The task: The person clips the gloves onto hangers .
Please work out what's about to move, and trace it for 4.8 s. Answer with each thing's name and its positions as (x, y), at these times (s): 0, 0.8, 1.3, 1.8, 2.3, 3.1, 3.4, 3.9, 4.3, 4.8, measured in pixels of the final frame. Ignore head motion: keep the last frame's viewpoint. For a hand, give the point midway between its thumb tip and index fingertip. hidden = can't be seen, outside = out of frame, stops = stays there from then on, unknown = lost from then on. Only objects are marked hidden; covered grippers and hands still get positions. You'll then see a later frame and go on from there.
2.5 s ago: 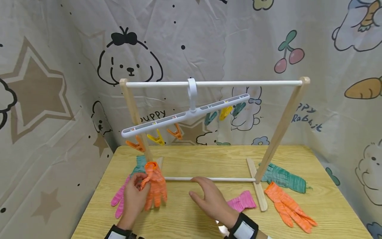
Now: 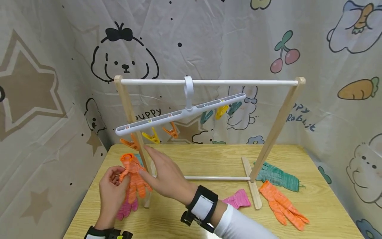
orange knit glove: (135, 176) (138, 181) (142, 182) (143, 183) (142, 181) (143, 181) (145, 181) stops
left hand: (126, 170) (129, 168) (133, 169) (134, 170) (132, 172) (134, 175) (135, 175) (136, 174) (138, 172) (137, 171)
right hand: (140, 155) (127, 143) (128, 145) (126, 151) (128, 151) (133, 149) stops

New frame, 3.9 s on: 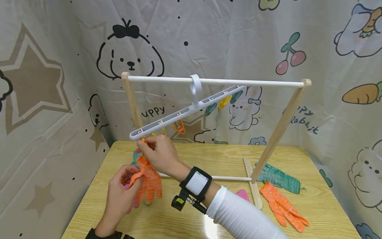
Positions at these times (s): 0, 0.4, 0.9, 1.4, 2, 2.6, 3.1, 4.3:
orange knit glove: (149, 179) (151, 178) (150, 178) (149, 179) (147, 178) (146, 176) (144, 174) (147, 166)
left hand: (139, 171) (141, 169) (141, 168) (140, 167) (139, 167) (137, 167) (136, 171) (137, 181)
right hand: (136, 146) (136, 147) (136, 148) (132, 148) (134, 148) (144, 157) (154, 162) (180, 181)

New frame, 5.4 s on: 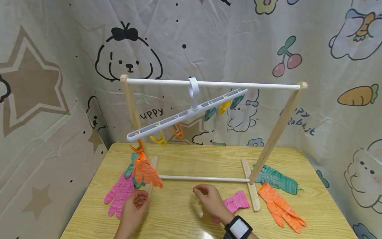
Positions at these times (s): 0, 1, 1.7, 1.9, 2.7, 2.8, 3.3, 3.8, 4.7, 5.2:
pink knit glove: (233, 203) (233, 203) (233, 203) (233, 203) (232, 207) (233, 207) (234, 210) (235, 214) (233, 206) (233, 199)
left hand: (147, 193) (167, 197) (171, 197) (173, 197) (179, 196) (180, 197) (180, 198) (180, 199) (183, 193) (185, 186)
right hand: (190, 186) (209, 186) (228, 184) (235, 186) (237, 202) (237, 202) (236, 204) (234, 202) (229, 190) (227, 185)

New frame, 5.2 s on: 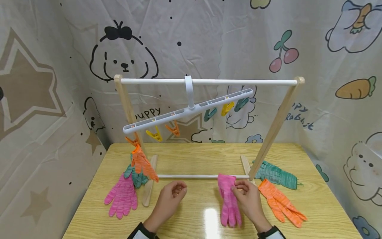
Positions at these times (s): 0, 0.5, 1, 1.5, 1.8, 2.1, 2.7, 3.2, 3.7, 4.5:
pink knit glove: (229, 199) (226, 190) (219, 182) (213, 177) (208, 174) (201, 172) (193, 169) (188, 169) (185, 169) (182, 168)
left hand: (184, 185) (183, 176) (179, 167) (174, 161) (171, 157) (168, 155) (163, 147) (160, 138) (156, 128) (158, 123)
right hand: (227, 183) (224, 176) (218, 169) (212, 166) (208, 164) (201, 161) (192, 159) (188, 158) (184, 159) (181, 158)

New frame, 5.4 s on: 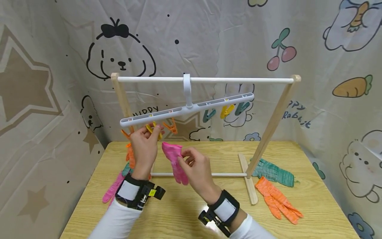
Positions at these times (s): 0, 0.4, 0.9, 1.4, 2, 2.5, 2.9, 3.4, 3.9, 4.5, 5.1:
pink knit glove: (175, 163) (175, 161) (174, 159) (174, 158) (173, 158) stops
left hand: (157, 125) (158, 126) (159, 126) (160, 127) stops
right hand: (176, 156) (175, 155) (174, 154) (173, 153) (171, 152) (170, 151) stops

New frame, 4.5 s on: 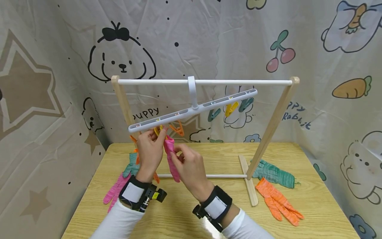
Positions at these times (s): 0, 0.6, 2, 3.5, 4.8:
left hand: (163, 131) (163, 130) (163, 132) (166, 138) (169, 152)
right hand: (168, 150) (168, 151) (168, 152) (173, 156) (175, 164)

